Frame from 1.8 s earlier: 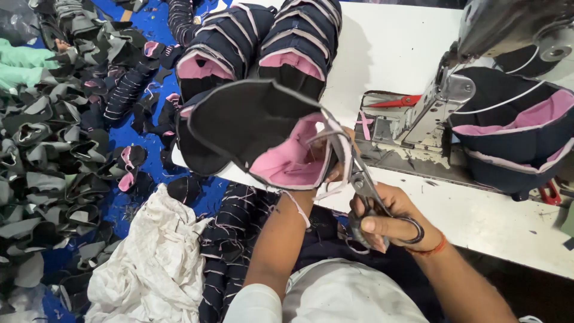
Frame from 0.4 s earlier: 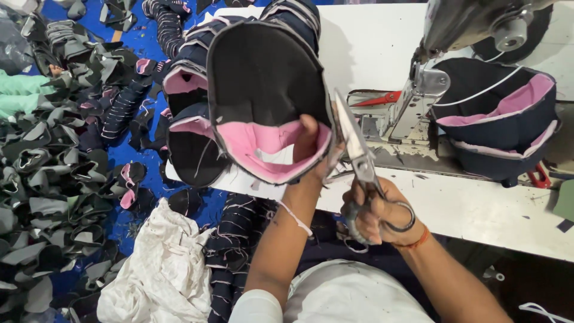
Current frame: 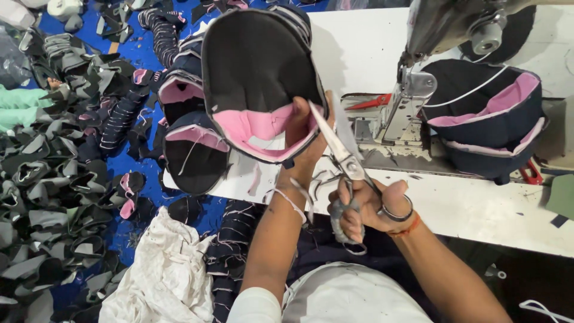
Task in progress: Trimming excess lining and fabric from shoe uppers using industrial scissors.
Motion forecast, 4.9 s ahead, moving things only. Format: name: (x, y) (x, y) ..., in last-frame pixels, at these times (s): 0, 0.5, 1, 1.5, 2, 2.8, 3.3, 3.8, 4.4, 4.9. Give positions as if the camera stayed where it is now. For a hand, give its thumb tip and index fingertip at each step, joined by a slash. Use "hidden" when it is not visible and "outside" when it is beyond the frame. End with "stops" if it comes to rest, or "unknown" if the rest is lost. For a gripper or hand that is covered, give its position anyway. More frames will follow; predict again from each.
large metal scissors: (351, 167) (353, 153) (363, 155) (368, 171) (361, 175) (395, 137) (390, 132) (373, 154) (384, 134) (358, 151)
navy shoe upper with pink lining: (264, 90) (271, 106) (280, 117) (291, 118) (282, 120) (346, 183) (334, 161) (333, 164) (318, 151) (304, 158)
left hand: (294, 103)/(324, 96) (310, 118)/(327, 121) (319, 130)/(348, 130) (322, 135)/(354, 123) (317, 134)/(340, 124) (304, 159)/(323, 144) (284, 129)/(285, 105) (307, 163)/(312, 127) (316, 159)/(281, 109) (305, 148)/(273, 119)
right hand: (406, 185)/(346, 201) (387, 178)/(352, 188) (385, 187)/(362, 192) (404, 203)/(369, 205) (401, 208)/(357, 207) (415, 174)/(377, 146) (361, 176)/(360, 142) (346, 194)/(343, 156) (353, 182)/(361, 153) (337, 193)/(338, 165)

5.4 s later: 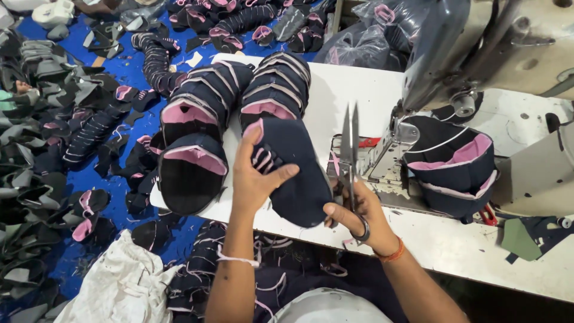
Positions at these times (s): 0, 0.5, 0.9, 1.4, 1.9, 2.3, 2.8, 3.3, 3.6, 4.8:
large metal scissors: (348, 169) (333, 209) (335, 212) (339, 212) (337, 213) (337, 206) (329, 207) (331, 203) (329, 209) (362, 163)
navy shoe upper with pink lining: (291, 170) (279, 155) (278, 165) (278, 164) (277, 169) (275, 169) (265, 173) (266, 175) (263, 174) (295, 165)
left hand: (295, 166)/(261, 127) (282, 151)/(240, 113) (283, 157)/(243, 122) (286, 160)/(245, 119) (291, 170)/(249, 125) (287, 170)/(247, 129) (279, 173)/(238, 134) (274, 172)/(234, 138) (276, 175)/(234, 138) (283, 179)/(247, 165)
right hand: (327, 208)/(330, 188) (338, 245)/(316, 219) (336, 250)/(321, 225) (329, 252)/(330, 233) (321, 237)/(329, 221) (323, 234)/(331, 215) (320, 225)/(333, 213) (317, 217)/(331, 205) (317, 230)/(327, 213) (322, 188)/(331, 165)

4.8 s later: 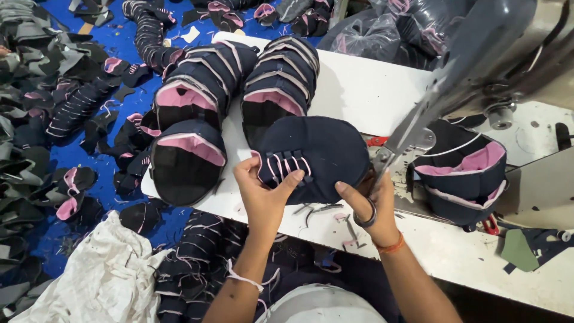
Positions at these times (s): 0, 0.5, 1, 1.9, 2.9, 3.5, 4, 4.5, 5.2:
large metal scissors: (384, 161) (348, 192) (349, 193) (352, 202) (342, 205) (340, 205) (365, 174) (380, 145) (392, 139)
navy shoe upper with pink lining: (312, 160) (290, 159) (287, 162) (317, 163) (292, 151) (289, 153) (276, 132) (306, 179) (305, 154)
left hand: (298, 174)/(259, 156) (278, 175)/(234, 150) (275, 175)/(239, 154) (317, 203)/(293, 156) (302, 188)/(267, 156) (300, 188)/(265, 158) (287, 173)/(240, 142) (270, 179)/(277, 153) (321, 177)/(314, 153)
right hand: (339, 186)/(349, 162) (348, 229)/(327, 203) (337, 231)/(330, 210) (328, 222)/(338, 209) (336, 230)/(350, 208) (337, 229)/(346, 209) (353, 199)/(342, 187) (341, 171)/(358, 149) (343, 166)/(360, 138)

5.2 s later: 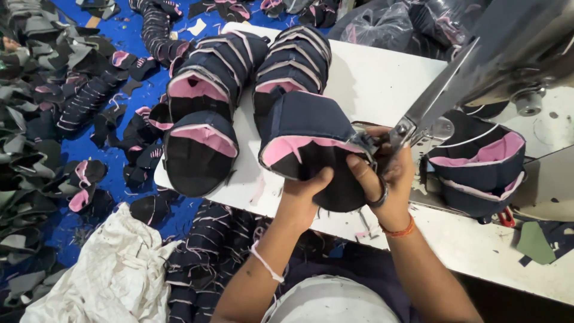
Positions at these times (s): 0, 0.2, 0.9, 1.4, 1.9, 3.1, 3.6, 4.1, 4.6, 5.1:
large metal scissors: (402, 133) (406, 166) (333, 228) (336, 232) (346, 227) (361, 226) (360, 232) (362, 224) (385, 168) (363, 181)
navy shoe upper with pink lining: (314, 148) (279, 138) (264, 138) (263, 138) (274, 141) (293, 151) (287, 153) (308, 163) (325, 190) (246, 156)
left hand: (330, 171)/(322, 147) (305, 153)/(302, 137) (285, 153)/(297, 128) (290, 157)/(297, 130) (295, 160)/(300, 138) (313, 170)/(315, 163) (307, 171)/(308, 161) (326, 184)/(340, 166) (329, 205)/(323, 186) (246, 177)/(233, 161)
right hand: (352, 160)/(370, 132) (360, 205)/(365, 172) (348, 270)/(321, 245) (347, 271)/(327, 250) (355, 266)/(338, 252) (394, 257)/(355, 251) (395, 261)/(352, 252) (377, 257)/(359, 246) (356, 212)/(361, 185) (349, 216)/(346, 195)

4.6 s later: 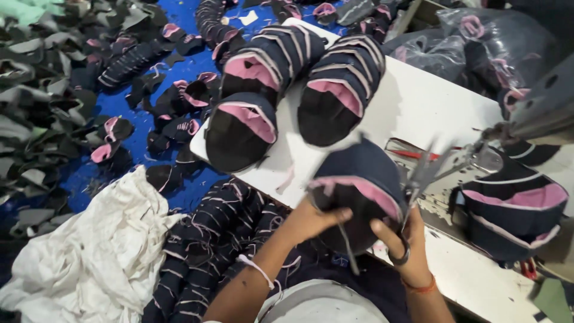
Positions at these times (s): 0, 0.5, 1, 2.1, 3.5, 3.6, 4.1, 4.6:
large metal scissors: (412, 190) (386, 199) (384, 209) (398, 137) (338, 245) (345, 235) (343, 242) (345, 237)
navy shoe upper with pink lining: (356, 196) (287, 148) (133, 88) (155, 128) stops
navy shoe upper with pink lining: (332, 106) (332, 106) (332, 106) (344, 167) (266, 168) (276, 179) (272, 175) (280, 182)
left hand: (348, 215)/(345, 196) (275, 170)/(265, 153) (279, 150)/(276, 137) (282, 137)/(300, 122) (292, 114)/(307, 101) (300, 116)/(313, 104) (311, 122)/(323, 112) (318, 132)/(331, 121)
right hand: (374, 226)/(383, 202) (365, 230)/(365, 209) (363, 232)/(365, 218) (366, 161)/(380, 149) (377, 276)/(318, 269) (378, 270)/(325, 259) (342, 276)/(332, 264) (348, 274)/(337, 265)

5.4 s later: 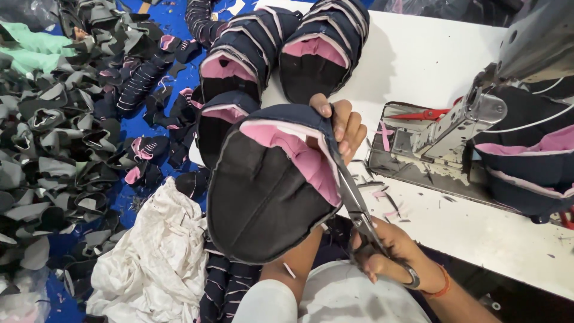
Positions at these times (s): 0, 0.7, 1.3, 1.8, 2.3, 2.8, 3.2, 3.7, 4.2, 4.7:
large metal scissors: (361, 221) (374, 210) (360, 229) (355, 235) (359, 212) (364, 213) (363, 214) (370, 209) (416, 200) (419, 165)
navy shoe upper with pink lining: (274, 181) (295, 195) (273, 193) (263, 180) (267, 172) (266, 176) (269, 170) (275, 168) (315, 164) (349, 168)
left hand: (312, 122)/(326, 115) (303, 134)/(325, 115) (318, 165)/(337, 143) (317, 179)/(337, 150) (326, 156)/(346, 158) (317, 153)/(345, 169) (312, 154)/(341, 178) (320, 162)/(341, 180) (340, 153)/(350, 141) (303, 130)/(294, 98)
right hand: (369, 259)/(358, 249) (369, 251)/(368, 244) (376, 264)/(353, 254) (394, 272)/(348, 257) (401, 247)/(353, 238) (410, 249)/(362, 241) (380, 250)/(361, 242) (377, 246)/(374, 241) (417, 255)/(388, 218) (382, 198)/(392, 171)

